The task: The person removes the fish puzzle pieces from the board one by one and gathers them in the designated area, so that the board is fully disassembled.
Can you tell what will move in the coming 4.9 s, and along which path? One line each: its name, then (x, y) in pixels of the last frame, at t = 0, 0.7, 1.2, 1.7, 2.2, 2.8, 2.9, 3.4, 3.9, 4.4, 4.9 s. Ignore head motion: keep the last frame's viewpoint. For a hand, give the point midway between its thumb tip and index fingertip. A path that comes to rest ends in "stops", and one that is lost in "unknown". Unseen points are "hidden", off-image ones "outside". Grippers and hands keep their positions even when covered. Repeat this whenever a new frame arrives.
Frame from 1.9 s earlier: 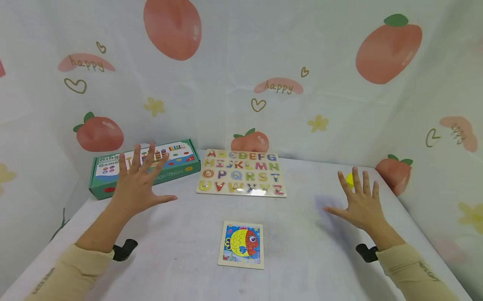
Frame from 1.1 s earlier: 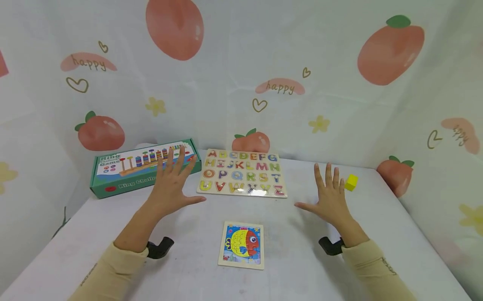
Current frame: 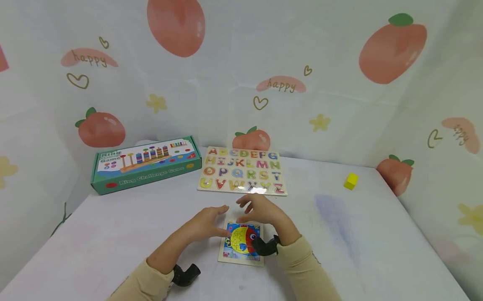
left hand: (228, 222) (228, 228) (230, 229) (229, 230) (229, 229) (228, 243) (228, 243) (229, 224) unknown
right hand: (234, 215) (229, 230) (229, 231) (230, 230) (228, 232) (234, 229) (233, 228) (231, 229) (230, 227) stops

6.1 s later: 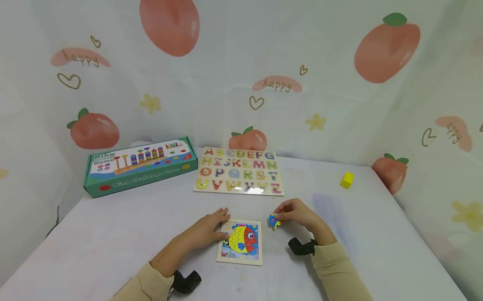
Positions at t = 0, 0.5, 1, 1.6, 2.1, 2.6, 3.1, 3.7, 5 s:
right hand: (272, 218) (274, 219) (274, 220) (275, 221) (269, 217) (242, 226) (240, 230) stops

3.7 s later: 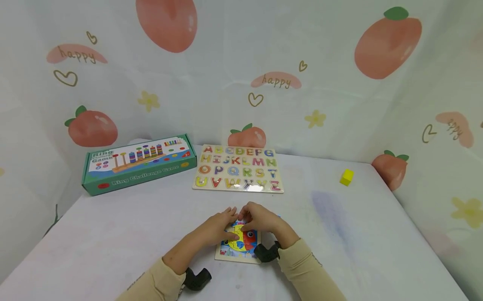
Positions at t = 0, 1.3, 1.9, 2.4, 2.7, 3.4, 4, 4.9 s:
yellow and red fish fin puzzle piece: (239, 226) (238, 226) (240, 227) (245, 223) (260, 224) (290, 220) stops
right hand: (238, 226) (238, 227) (240, 225) (247, 221) (260, 221) (290, 218) stops

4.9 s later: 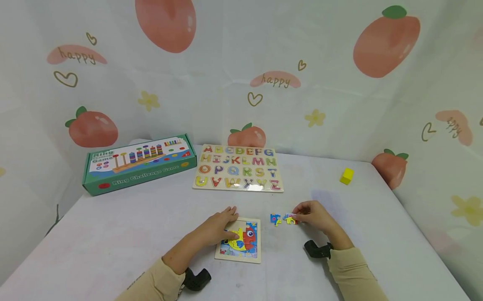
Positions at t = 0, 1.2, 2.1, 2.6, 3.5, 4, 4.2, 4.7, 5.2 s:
right hand: (291, 218) (288, 216) (248, 223) stops

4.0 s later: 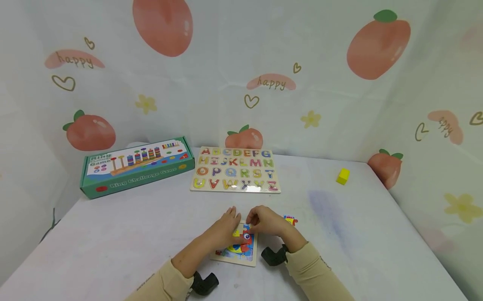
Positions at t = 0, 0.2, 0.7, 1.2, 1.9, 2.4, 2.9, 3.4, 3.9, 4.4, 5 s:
blue and red fish eye puzzle piece: (248, 231) (248, 231) (248, 231) (248, 231) (249, 228) (249, 227) (251, 227) (265, 226) (287, 223) (305, 220) (306, 221)
right hand: (245, 231) (245, 231) (245, 226) (245, 227) (245, 226) (245, 225) (246, 223) (262, 224) (287, 221) (303, 217) (305, 221)

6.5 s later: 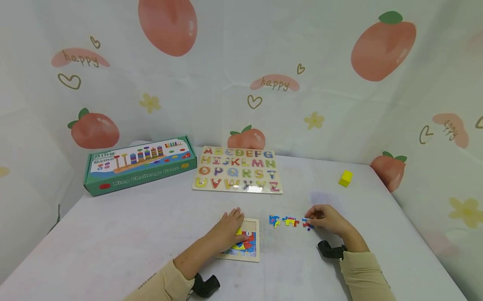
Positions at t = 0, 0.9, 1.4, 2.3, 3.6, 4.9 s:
yellow and blue fish tail puzzle piece: hidden (228, 236) (228, 236) (228, 236) (229, 233) (274, 233)
right hand: (305, 223) (286, 217) (240, 220) (227, 235) (229, 229) (274, 231)

